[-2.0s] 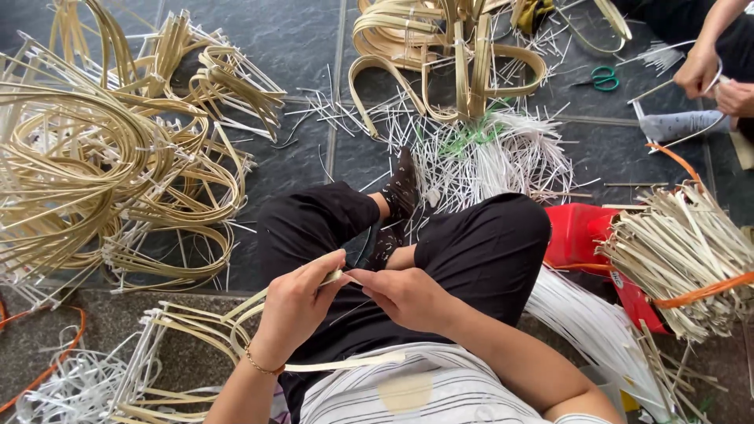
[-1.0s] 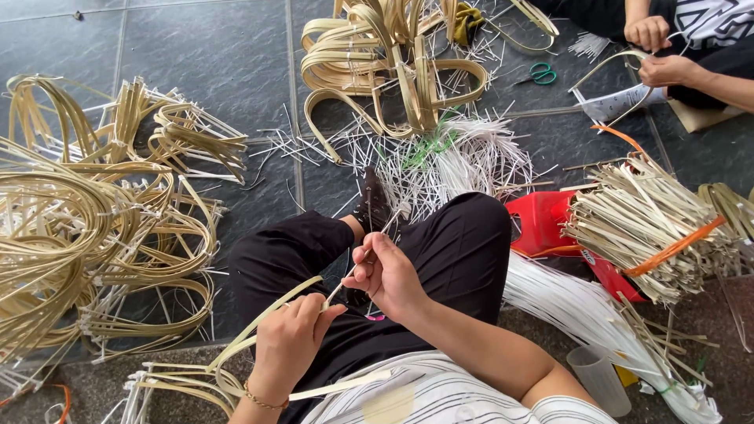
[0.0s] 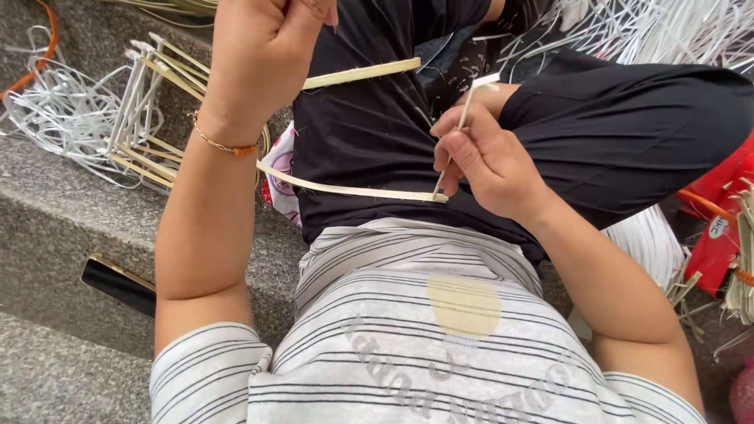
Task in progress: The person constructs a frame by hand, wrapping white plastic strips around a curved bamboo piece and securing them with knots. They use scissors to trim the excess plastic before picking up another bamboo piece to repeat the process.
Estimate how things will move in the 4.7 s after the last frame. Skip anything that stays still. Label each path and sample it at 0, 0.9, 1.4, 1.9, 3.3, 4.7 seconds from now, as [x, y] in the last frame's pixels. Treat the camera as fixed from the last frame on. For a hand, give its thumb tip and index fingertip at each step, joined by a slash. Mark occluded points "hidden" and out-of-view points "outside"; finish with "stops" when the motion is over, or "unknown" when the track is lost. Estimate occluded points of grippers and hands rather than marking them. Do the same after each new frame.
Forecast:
curved bamboo strip: [265, 168] [259, 98] [261, 93] [311, 88] [300, 131] [255, 133]
short bamboo crosspiece: [459, 130] [445, 140] [441, 145] hidden [464, 182] [439, 176]
white plastic strip: hidden hidden hidden hidden [640, 160] outside
left hand: outside/[324, 22] [459, 91]/[460, 73] [458, 101]/[460, 89] [452, 99]/[458, 91] [463, 119]/[472, 118] [464, 109]/[465, 101]
right hand: [455, 134]/[442, 131] [434, 139]/[429, 145] [431, 136]/[424, 139] [427, 135]/[422, 133] [647, 168]/[647, 170] outside

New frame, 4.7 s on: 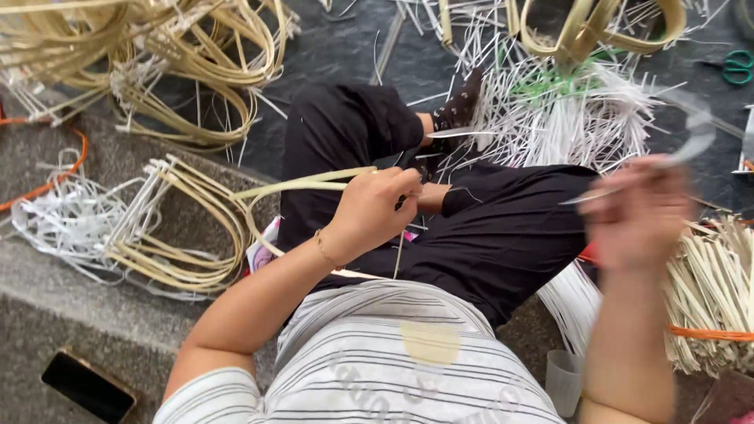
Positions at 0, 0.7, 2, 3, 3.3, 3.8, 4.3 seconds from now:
curved bamboo strip: [251, 218] [245, 215] [241, 215] [233, 215] [241, 212] [241, 224] [235, 233]
short bamboo crosspiece: [399, 250] [393, 248] [395, 247] [391, 236] [388, 230] [403, 246] [400, 238]
white plastic strip: [689, 147] [478, 190] [420, 188] [401, 162] [407, 173] [420, 198] [441, 151]
left hand: [414, 199]/[414, 194] [416, 197]/[415, 186] [416, 207]/[412, 202] [396, 205]/[400, 198] [393, 188]/[395, 183] [412, 228]/[415, 216] [410, 216]/[415, 209]
right hand: [653, 176]/[649, 177] [438, 204]/[443, 194] [433, 184]/[433, 190] [399, 198]/[409, 214] [397, 227]/[395, 210] [414, 180]/[424, 185] [420, 206]/[431, 207]

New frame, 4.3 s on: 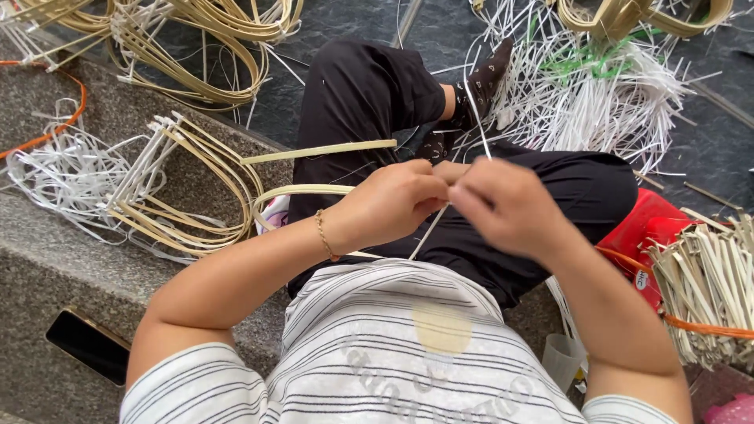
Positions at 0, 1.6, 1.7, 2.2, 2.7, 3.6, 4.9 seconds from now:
curved bamboo strip: [258, 210] [256, 205] [253, 205] [236, 216] [265, 214] [254, 195] [320, 259]
short bamboo crosspiece: [429, 231] [412, 210] [409, 210] [401, 226] [407, 240] [413, 228] [513, 207]
white plastic strip: [483, 141] hidden [540, 217] [445, 172] [442, 129] [436, 193] [507, 178]
left hand: [442, 208]/[448, 201] [413, 163]/[413, 153] [415, 163]/[414, 154] [433, 183]/[419, 167] [450, 195]/[454, 177] [418, 185]/[427, 170] [446, 153]/[447, 158]

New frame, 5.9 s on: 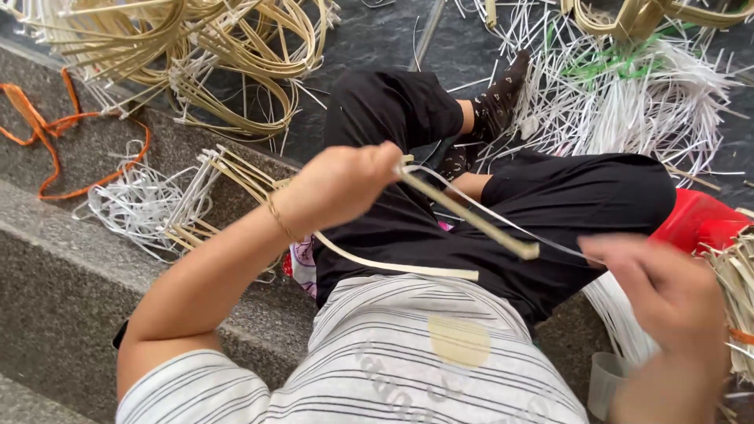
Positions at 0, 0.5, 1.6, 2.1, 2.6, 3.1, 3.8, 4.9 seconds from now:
curved bamboo strip: [328, 245] [357, 264] [342, 248] [336, 247] [334, 249] [337, 245] [340, 243] [320, 206]
short bamboo crosspiece: [468, 214] [488, 250] [500, 235] [468, 220] [485, 223] [492, 256] [455, 213] [480, 295]
white plastic strip: [507, 224] [551, 240] [485, 197] [478, 220] [458, 247] [469, 207] [448, 230] [503, 251]
left hand: [397, 173]/[384, 167] [428, 226]/[417, 213] [432, 217]/[419, 210] [436, 220]/[426, 215] [434, 218]/[424, 213] [434, 231]/[442, 223] [431, 208]/[424, 204] [431, 263]/[431, 245]
right hand: [607, 255]/[593, 247] [455, 191]/[459, 201] [495, 205]/[471, 200] [506, 229]/[479, 227] [487, 270]/[463, 259] [492, 186]/[478, 178] [468, 232]/[461, 240] [455, 233]/[442, 246]

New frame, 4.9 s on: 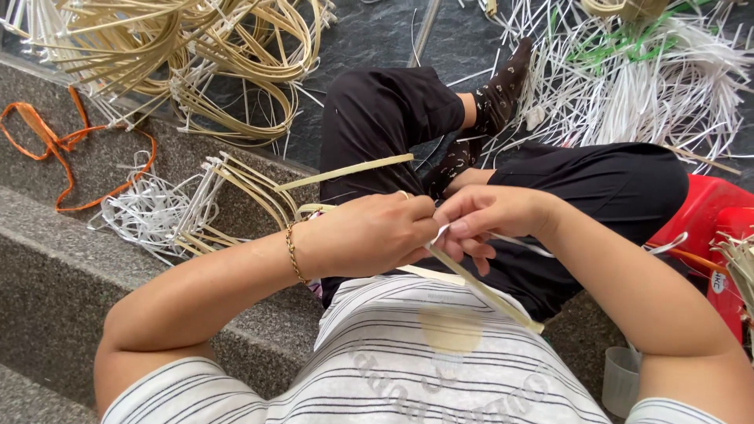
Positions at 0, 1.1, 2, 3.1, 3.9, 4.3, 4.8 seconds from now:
curved bamboo strip: [309, 208] [299, 202] [290, 200] [288, 206] [282, 206] [279, 206] [276, 209]
short bamboo crosspiece: [477, 285] [494, 256] [487, 259] [468, 216] [468, 236] [462, 238] [461, 221]
white plastic strip: [501, 238] [444, 227] [442, 231] [458, 234] [469, 191] [464, 189] [472, 211]
left hand: [425, 257]/[424, 238] [434, 229]/[431, 223] [432, 232]/[426, 228] [434, 214]/[418, 213] [434, 226]/[414, 225] [434, 229]/[419, 226] [435, 223]/[419, 218]
right hand: [450, 224]/[439, 238] [446, 234]/[434, 235] [450, 221]/[440, 225] [479, 254]/[458, 243] [479, 202]/[470, 207] [472, 196]/[471, 209] [483, 219]/[475, 222]

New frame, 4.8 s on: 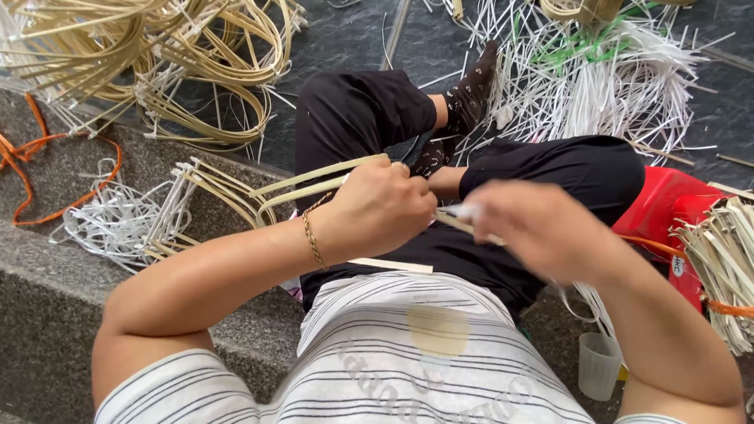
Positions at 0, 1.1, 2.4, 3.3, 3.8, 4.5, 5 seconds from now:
short bamboo crosspiece: [451, 221] [449, 239] [430, 225] [429, 208] [437, 211] [348, 181] [349, 176]
white plastic strip: [462, 211] [528, 275] [448, 195] [454, 216] [440, 241] [460, 215] [444, 240]
left hand: [426, 223]/[410, 218] [433, 239]/[421, 233] [428, 230]/[414, 226] [427, 223]/[412, 218] [435, 222]/[423, 218] [435, 230]/[418, 223] [437, 224]/[425, 218]
right hand: [473, 218]/[465, 222] [446, 225]/[439, 234] [461, 200]/[455, 210] [471, 224]/[462, 229] [457, 261]/[442, 265] [474, 224]/[461, 229] [457, 274]/[442, 271]

